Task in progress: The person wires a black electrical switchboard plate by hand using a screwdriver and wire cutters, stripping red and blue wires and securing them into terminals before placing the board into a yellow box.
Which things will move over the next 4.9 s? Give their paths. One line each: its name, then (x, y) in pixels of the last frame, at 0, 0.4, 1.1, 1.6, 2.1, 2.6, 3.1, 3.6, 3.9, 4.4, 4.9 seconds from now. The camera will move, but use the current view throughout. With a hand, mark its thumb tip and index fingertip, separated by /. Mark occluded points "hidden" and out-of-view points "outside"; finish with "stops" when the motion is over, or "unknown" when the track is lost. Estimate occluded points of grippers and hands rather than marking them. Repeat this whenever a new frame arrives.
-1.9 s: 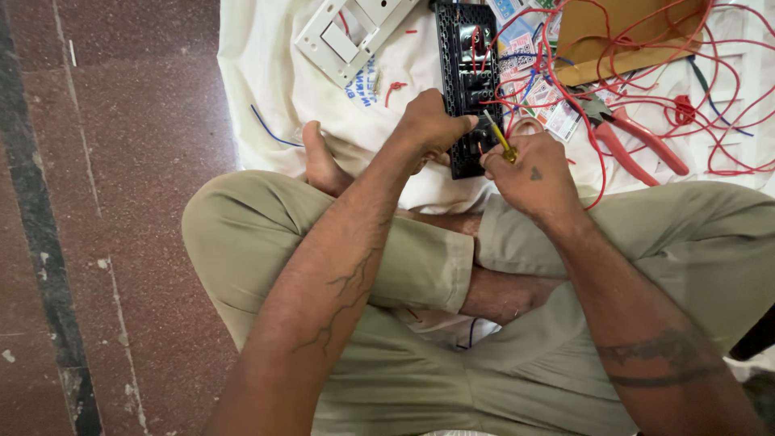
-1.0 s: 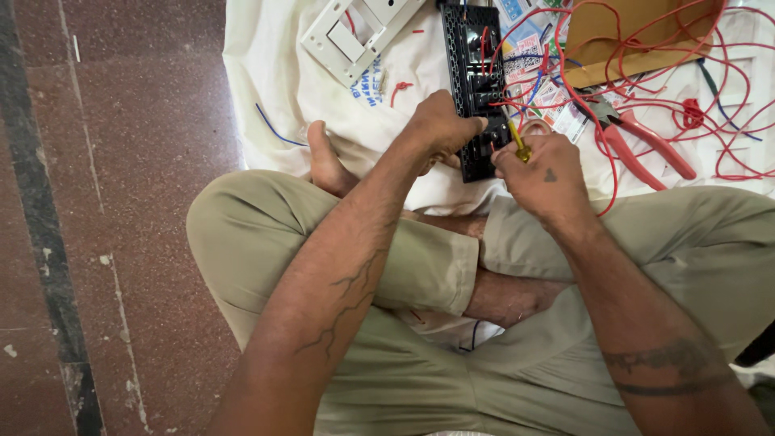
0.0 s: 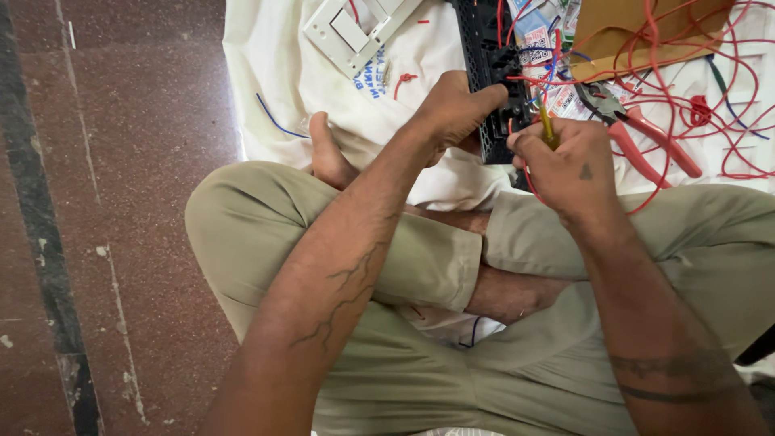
black switchboard plate: (494, 70) (505, 61) (509, 65) (506, 63) (502, 62) (493, 63) (489, 57) (491, 61) (493, 61) (493, 65) (492, 59)
yellow screwdriver: (546, 122) (580, 107) (577, 99) (575, 95) (557, 104) (547, 112) (532, 111) (525, 111) (571, 117) (563, 116) (559, 90)
long red wire: (660, 97) (691, 103) (693, 94) (687, 94) (681, 99) (653, 102) (649, 95) (666, 74) stops
left hand: (503, 92)/(502, 110) (508, 73)/(510, 100) (511, 76)/(517, 100) (512, 73)/(515, 96) (508, 76)/(508, 98) (506, 84)/(508, 88) (505, 84)/(508, 82) (501, 87)/(505, 86) stops
right hand: (517, 136)/(513, 146) (539, 121)/(540, 132) (537, 111)/(541, 128) (539, 109)/(539, 126) (529, 113)/(532, 129) (524, 110)/(530, 121) (519, 106)/(528, 121) (511, 127)/(529, 106) (552, 112)/(567, 105) (548, 111)/(561, 107) (534, 100)/(554, 79)

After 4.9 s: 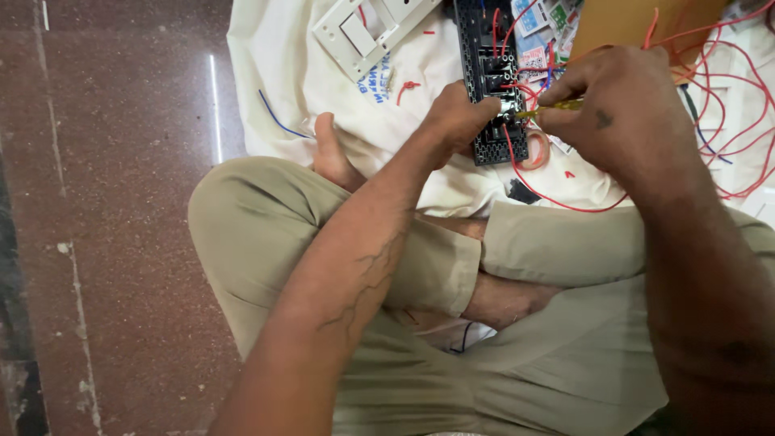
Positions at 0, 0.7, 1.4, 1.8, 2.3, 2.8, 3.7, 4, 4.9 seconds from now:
black switchboard plate: (489, 75) (492, 72) (495, 76) (490, 78) (488, 79) (485, 80) (487, 79) (494, 81) (506, 80)
yellow screwdriver: (557, 108) (553, 94) (546, 111) (530, 141) (535, 132) (531, 133) (533, 131) (549, 147) (567, 136)
long red wire: (714, 103) (714, 103) (714, 103) (681, 111) (679, 113) (674, 115) (692, 104) (741, 94) (741, 94)
left hand: (497, 104)/(499, 99) (498, 100)/(498, 97) (497, 105)/(498, 103) (494, 104)/(495, 102) (491, 107)/(494, 107) (492, 109)/(495, 105) (489, 106)/(489, 104) (506, 106)/(504, 99) (513, 110)/(509, 101)
right hand: (534, 116)/(552, 97) (529, 95)/(541, 90) (551, 128)/(539, 113) (503, 150)/(520, 152) (511, 138)/(509, 146) (511, 139)/(507, 147) (509, 137)/(518, 144) (533, 149)/(545, 144) (543, 142)/(554, 122)

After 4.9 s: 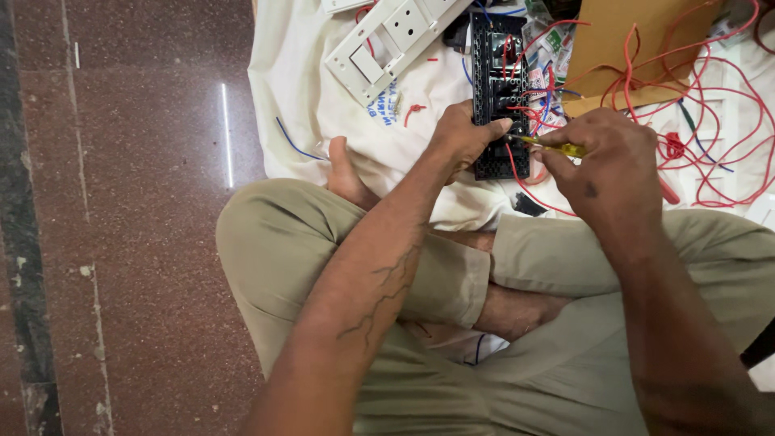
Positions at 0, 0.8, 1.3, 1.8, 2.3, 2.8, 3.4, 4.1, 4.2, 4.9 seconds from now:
black switchboard plate: (500, 97) (499, 95) (493, 99) (501, 99) (498, 100) (506, 104) (503, 94) (503, 94) (499, 92) (478, 106)
yellow screwdriver: (559, 147) (556, 128) (532, 131) (534, 136) (536, 142) hidden hidden hidden hidden (497, 195)
long red wire: (672, 109) (672, 109) (672, 109) (672, 109) (672, 109) (672, 109) (672, 109) (672, 109) (672, 109) (696, 94)
left hand: (507, 125)/(504, 116) (507, 123)/(504, 114) (498, 122)/(499, 116) (503, 129)/(502, 124) (501, 131)/(499, 122) (501, 130)/(497, 128) (500, 128)/(495, 121) (497, 135)/(494, 124) (490, 138)/(484, 129) (472, 135)/(454, 117)
right hand: (538, 153)/(547, 135) (539, 144)/(544, 124) (511, 135)/(547, 135) (525, 145)/(556, 141) (526, 158)/(546, 127) (535, 156)/(541, 143) (530, 139)/(553, 143) (522, 159)/(549, 168) (518, 151)/(547, 165) (500, 213)/(514, 198)

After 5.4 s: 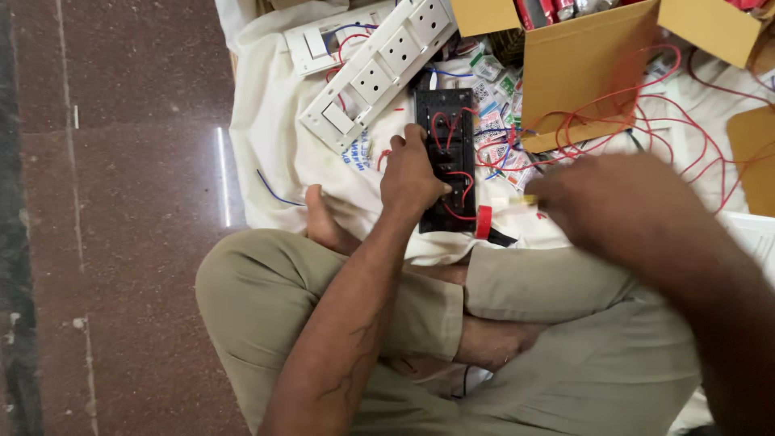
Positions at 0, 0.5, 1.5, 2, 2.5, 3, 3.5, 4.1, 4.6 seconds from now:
black switchboard plate: (446, 157) (464, 158) stops
yellow screwdriver: (528, 200) (476, 136) (511, 218) stops
red-handled pliers: (605, 199) (605, 199) (570, 189) (598, 177) (652, 161) (478, 148) (481, 144) (480, 136) (483, 138)
long red wire: (636, 121) (612, 117) (593, 125) (602, 127) (594, 127) (597, 121) (610, 120) stops
left hand: (447, 191)/(418, 138) (443, 108)/(457, 124) (430, 115)/(431, 113) (424, 115)/(428, 107) (428, 108)/(432, 105) (431, 104)/(434, 111) (440, 112)/(439, 117) (443, 111)/(445, 113) (446, 115)/(448, 115)
right hand: (562, 205)/(538, 196) (458, 140)/(457, 123) (590, 200)/(586, 165) (613, 198)/(613, 170) (652, 209)/(616, 181) (485, 185)/(481, 184) (479, 178)/(481, 184) (479, 171)/(491, 186) (477, 171)/(496, 182)

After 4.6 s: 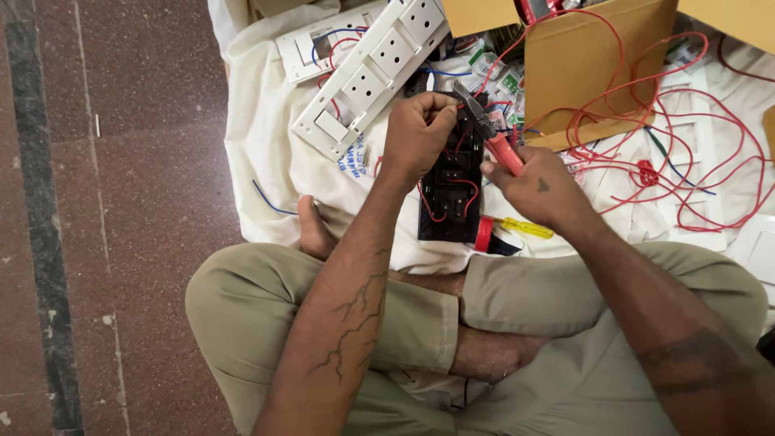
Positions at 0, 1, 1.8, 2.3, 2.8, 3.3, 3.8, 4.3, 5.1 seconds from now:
red-handled pliers: (492, 134) (592, 212) (609, 218) stops
long red wire: (636, 121) (647, 134) stops
short blue wire: hidden hidden (507, 135) (544, 84) (578, 116) (581, 113) (570, 96) (558, 94) (438, 107)
left hand: (453, 108)/(457, 109) (443, 134)/(423, 134) (385, 137)/(385, 131) (390, 145)/(386, 152) (403, 129)/(399, 130) (389, 118)/(383, 111) (415, 77)/(421, 56) (466, 109)/(473, 104) (402, 62)/(409, 56)
right hand: (487, 169)/(510, 181) (632, 218)/(607, 215) (530, 126)/(530, 117) (606, 97)/(598, 94) (643, 115)/(639, 113) (668, 106)/(667, 107) (657, 100)/(654, 98) (640, 104)/(638, 100) (510, 191)/(519, 125)

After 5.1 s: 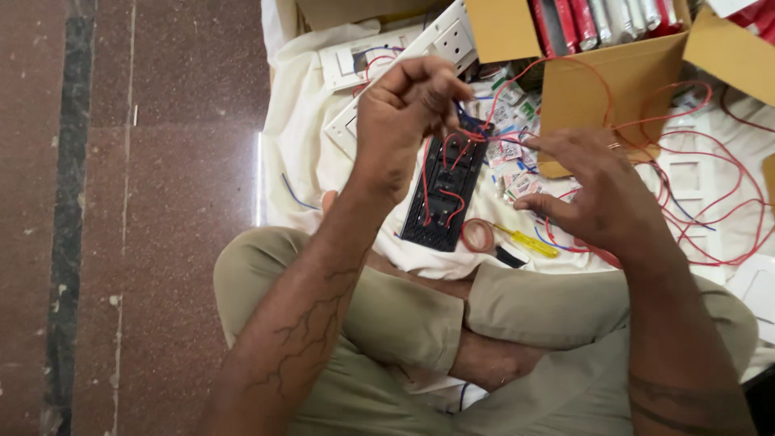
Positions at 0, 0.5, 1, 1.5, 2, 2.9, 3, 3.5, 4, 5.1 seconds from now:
long red wire: (660, 151) (678, 143) (661, 143) stops
short blue wire: (470, 121) (217, 35) (326, 86) (426, 132) (517, 175) (504, 182) (503, 182) (510, 181) (500, 180) (589, 159)
left hand: (444, 79)/(449, 77) (136, 8)/(161, 13) (490, 154)/(503, 112) (494, 166)/(496, 141) (520, 175)/(506, 176) (494, 181)/(483, 194) (496, 180)/(483, 193) (499, 186)/(491, 196) (492, 184)/(482, 196) (537, 206)/(546, 190)
right hand: (528, 202)/(540, 144) (596, 161)/(593, 147) (512, 180)/(526, 136) (492, 188)/(499, 172) (542, 169)/(536, 169) (512, 185)/(519, 176) (512, 184)/(518, 177) (529, 179)/(525, 168) (519, 191)/(505, 186) (627, 137)/(573, 138)

